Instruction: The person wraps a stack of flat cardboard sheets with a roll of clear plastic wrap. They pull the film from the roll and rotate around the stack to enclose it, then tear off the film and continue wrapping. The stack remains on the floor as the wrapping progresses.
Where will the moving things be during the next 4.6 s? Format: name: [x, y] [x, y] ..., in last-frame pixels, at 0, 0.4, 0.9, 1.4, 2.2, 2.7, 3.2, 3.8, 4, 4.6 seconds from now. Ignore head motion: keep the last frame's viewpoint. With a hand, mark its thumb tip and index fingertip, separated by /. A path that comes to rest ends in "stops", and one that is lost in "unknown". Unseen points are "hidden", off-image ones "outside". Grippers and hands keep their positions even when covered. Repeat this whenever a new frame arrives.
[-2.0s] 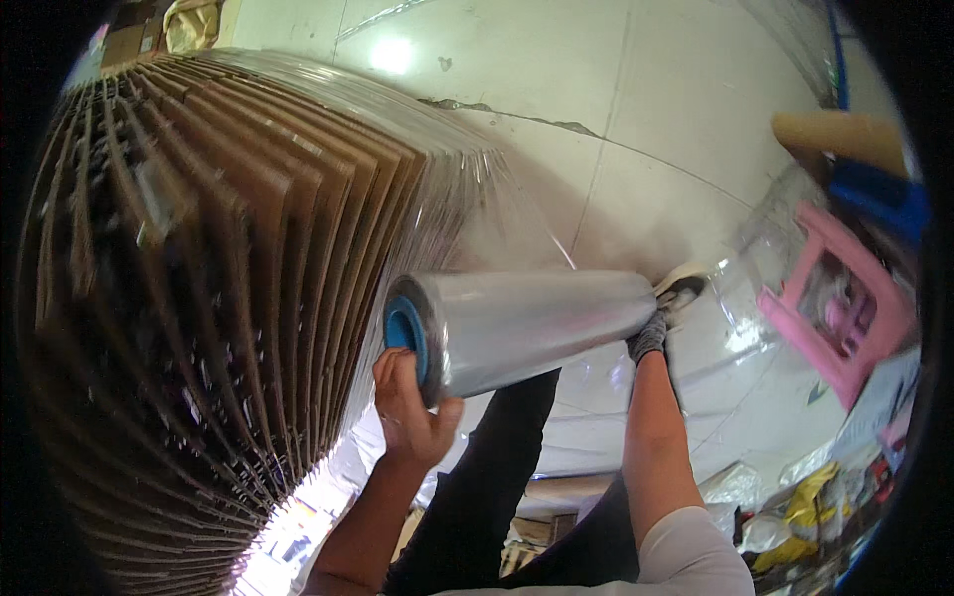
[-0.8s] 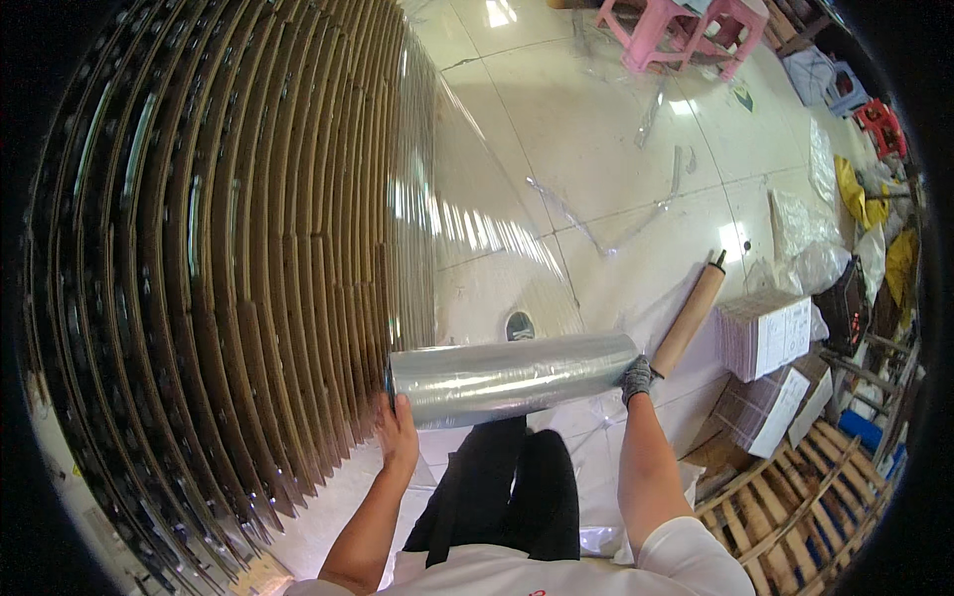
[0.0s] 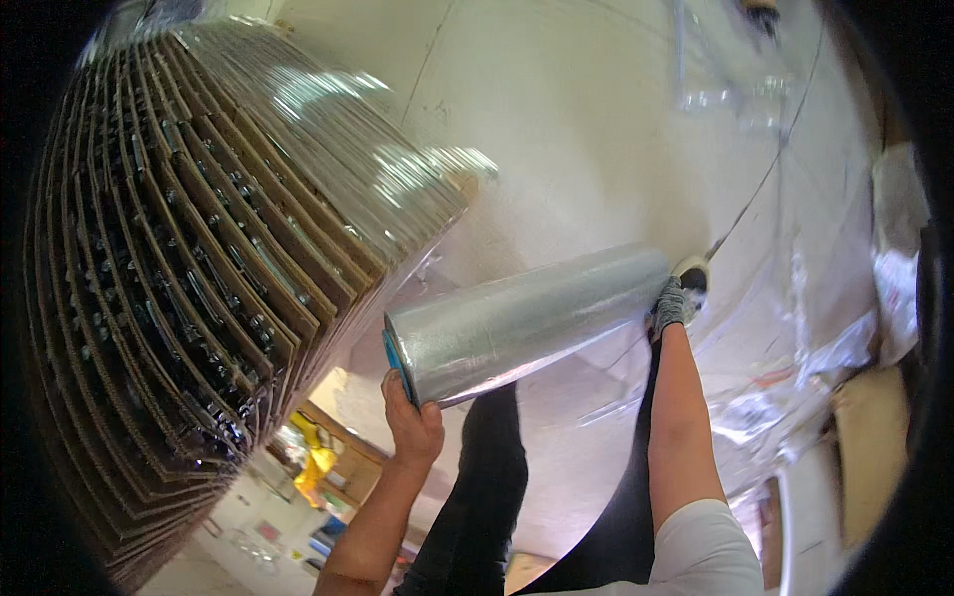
roll of clear plastic wrap with blue core: [525, 323] [454, 394] [420, 449] [355, 470] [317, 445] [270, 386] [239, 358] [190, 317] [181, 307] [171, 265]
left hand: [429, 397]/[404, 368] [338, 441]/[328, 407] [317, 482]/[318, 458] [278, 470]/[280, 451] [274, 469]/[272, 452] [240, 415]/[242, 404] [203, 370]/[205, 361] [158, 332]/[161, 323] [150, 325]/[153, 316] [138, 287]/[143, 283]
right hand: [670, 270]/[661, 275] [601, 384]/[589, 377] [550, 450]/[542, 442] [458, 496]/[456, 482] [384, 463]/[385, 452] [313, 393]/[313, 383] [273, 372]/[274, 362] [220, 330]/[222, 319] [210, 318]/[213, 308] [197, 265]/[201, 261]

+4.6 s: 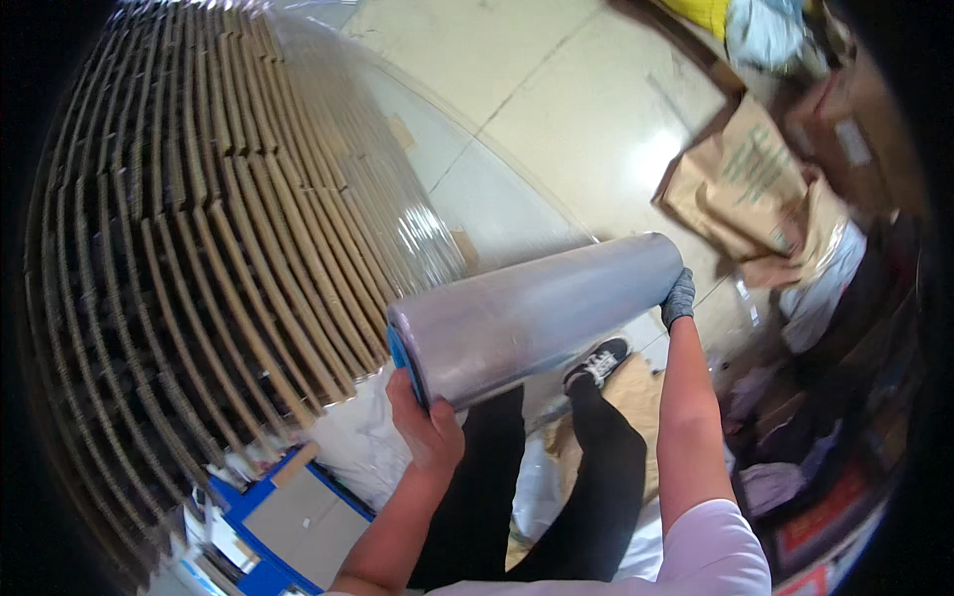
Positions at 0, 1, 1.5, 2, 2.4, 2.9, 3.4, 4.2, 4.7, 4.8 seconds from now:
roll of clear plastic wrap with blue core: [534, 317] [393, 434] [343, 457] [292, 448] [277, 447] [262, 409] [233, 364] [186, 300] [167, 252] [166, 247]
left hand: [440, 401]/[415, 372] [314, 449]/[310, 432] [271, 460]/[271, 444] [232, 447]/[234, 437] [224, 454]/[226, 441] [232, 433]/[234, 419] [203, 374]/[205, 367] [159, 296]/[166, 284] [138, 246]/[146, 237] [136, 240]/[143, 233]
right hand: [685, 267]/[666, 266] [504, 454]/[497, 444] [440, 490]/[438, 476] [374, 486]/[372, 475] [349, 484]/[351, 474] [308, 432]/[310, 424] [264, 387]/[268, 379] [203, 325]/[205, 316] [183, 280]/[189, 275] [180, 272]/[187, 268]

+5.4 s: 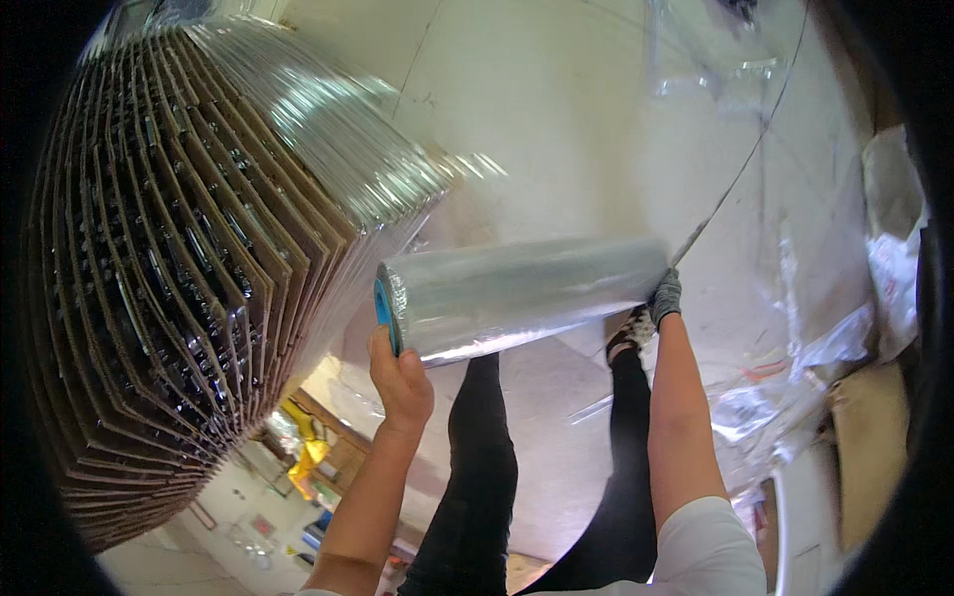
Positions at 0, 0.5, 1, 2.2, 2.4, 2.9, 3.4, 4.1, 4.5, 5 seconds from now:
roll of clear plastic wrap with blue core: [519, 298] [429, 375] [391, 425] [304, 453] [301, 441] [265, 373] [234, 354] [184, 307] [173, 286] [174, 226]
left hand: [407, 349]/[394, 328] [298, 386]/[296, 358] [282, 423]/[288, 401] [249, 471]/[251, 457] [257, 462]/[258, 447] [239, 409]/[241, 399] [201, 371]/[204, 364] [155, 327]/[158, 320] [141, 308]/[144, 301] [144, 253]/[150, 251]
right hand: [674, 265]/[655, 265] [573, 389]/[556, 380] [513, 447]/[504, 434] [382, 478]/[385, 466] [369, 460]/[371, 450] [305, 375]/[307, 366] [265, 363]/[265, 354] [209, 315]/[212, 309] [199, 291]/[204, 287] [200, 217]/[205, 213]

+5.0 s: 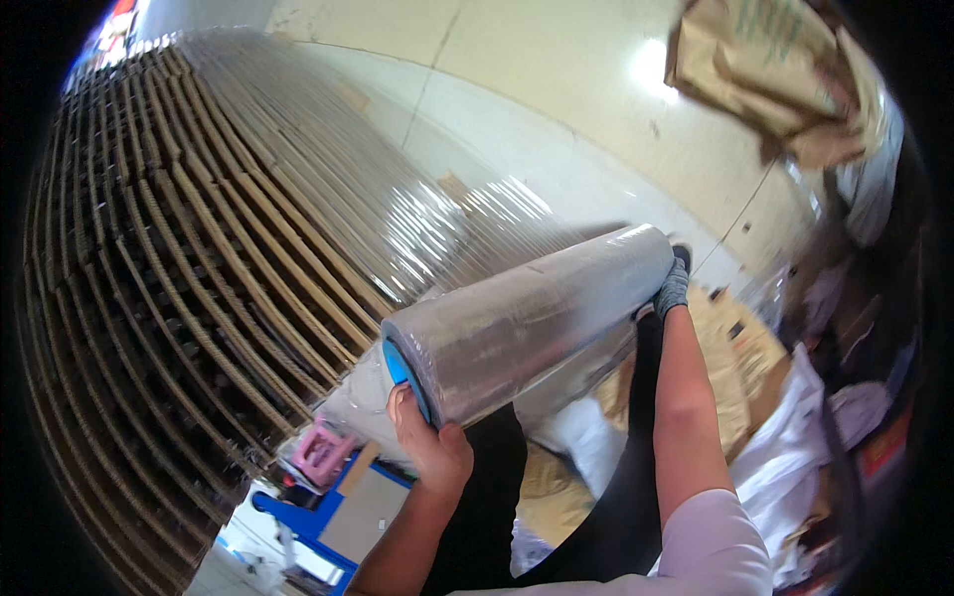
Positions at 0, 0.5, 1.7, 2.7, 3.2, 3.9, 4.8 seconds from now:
roll of clear plastic wrap with blue core: [528, 322] [448, 391] [342, 456] [305, 414] [263, 387] [216, 357] [168, 297]
left hand: [451, 419]/[410, 380] [362, 463]/[350, 424] [277, 481]/[276, 464] [282, 449]/[279, 435] [235, 408]/[236, 401] [187, 373]/[189, 365] [138, 304]/[144, 295]
right hand: [673, 253]/[657, 252] [592, 375]/[578, 365] [438, 472]/[434, 461] [354, 417]/[353, 406] [296, 395]/[298, 386] [242, 366]/[245, 356] [192, 313]/[195, 307]

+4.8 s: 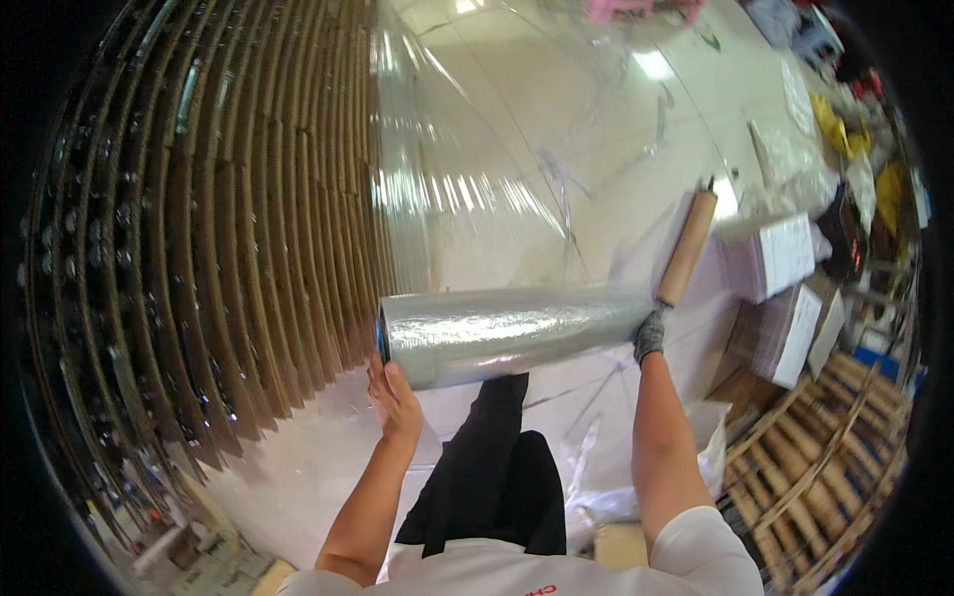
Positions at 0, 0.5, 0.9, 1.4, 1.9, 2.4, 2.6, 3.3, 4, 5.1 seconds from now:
roll of clear plastic wrap with blue core: [516, 335] [455, 401] [370, 389] [311, 413] [248, 416] [193, 399] [185, 394] [178, 308] [153, 240] [145, 151]
left hand: [390, 365]/[384, 356] [402, 418]/[396, 401] [324, 384]/[318, 358] [249, 396]/[251, 372] [193, 392]/[196, 370] [145, 375]/[150, 358] [138, 375]/[143, 362] [146, 328]/[153, 321] [127, 235]/[132, 229] [117, 146]/[123, 143]
right hand: [657, 303]/[642, 305] [546, 411]/[533, 406] [436, 434]/[426, 425] [383, 457]/[379, 450] [312, 470]/[311, 458] [246, 458]/[250, 447] [231, 452]/[238, 444] [196, 330]/[202, 323] [161, 266]/[166, 259] [149, 168]/[157, 169]

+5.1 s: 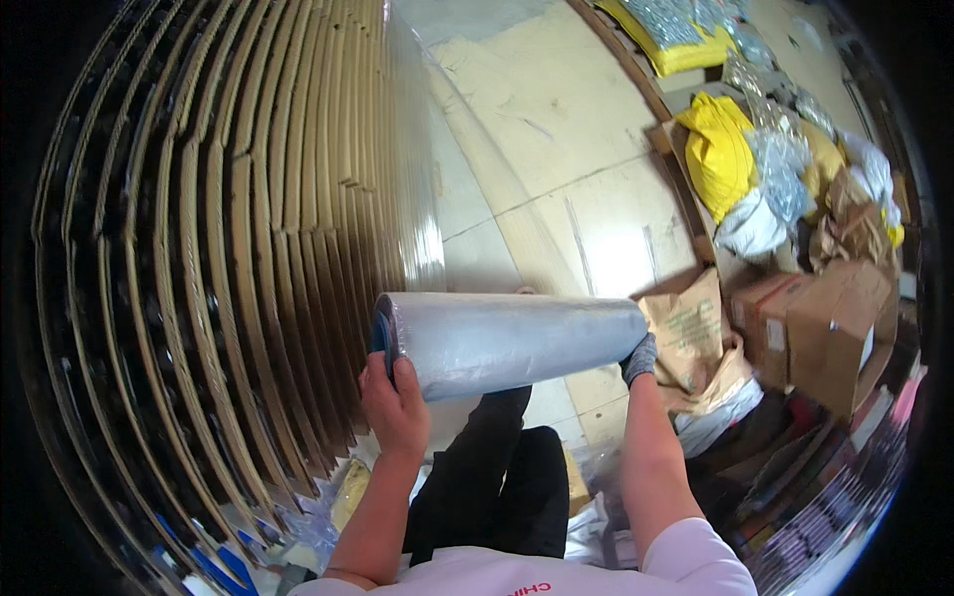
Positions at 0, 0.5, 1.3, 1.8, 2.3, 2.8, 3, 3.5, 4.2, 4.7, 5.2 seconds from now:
roll of clear plastic wrap with blue core: [510, 341] [486, 412] [354, 433] [292, 445] [236, 422] [217, 414] [204, 408] [185, 348] [163, 292] [153, 229] [153, 172]
left hand: [403, 365]/[396, 360] [439, 441]/[422, 418] [294, 432]/[292, 413] [234, 431]/[234, 417] [182, 408]/[185, 398] [167, 416]/[170, 403] [156, 424]/[158, 412] [154, 386]/[160, 377] [130, 296]/[137, 291] [127, 223]/[137, 216] [132, 156]/[140, 153]
right hand: [648, 328]/[630, 319] [581, 415]/[570, 408] [434, 475]/[427, 468] [356, 491]/[354, 480] [295, 473]/[294, 460] [262, 458]/[265, 448] [248, 445]/[253, 436] [213, 370]/[219, 361] [175, 317]/[182, 311] [157, 257]/[165, 251] [153, 200]/[161, 198]

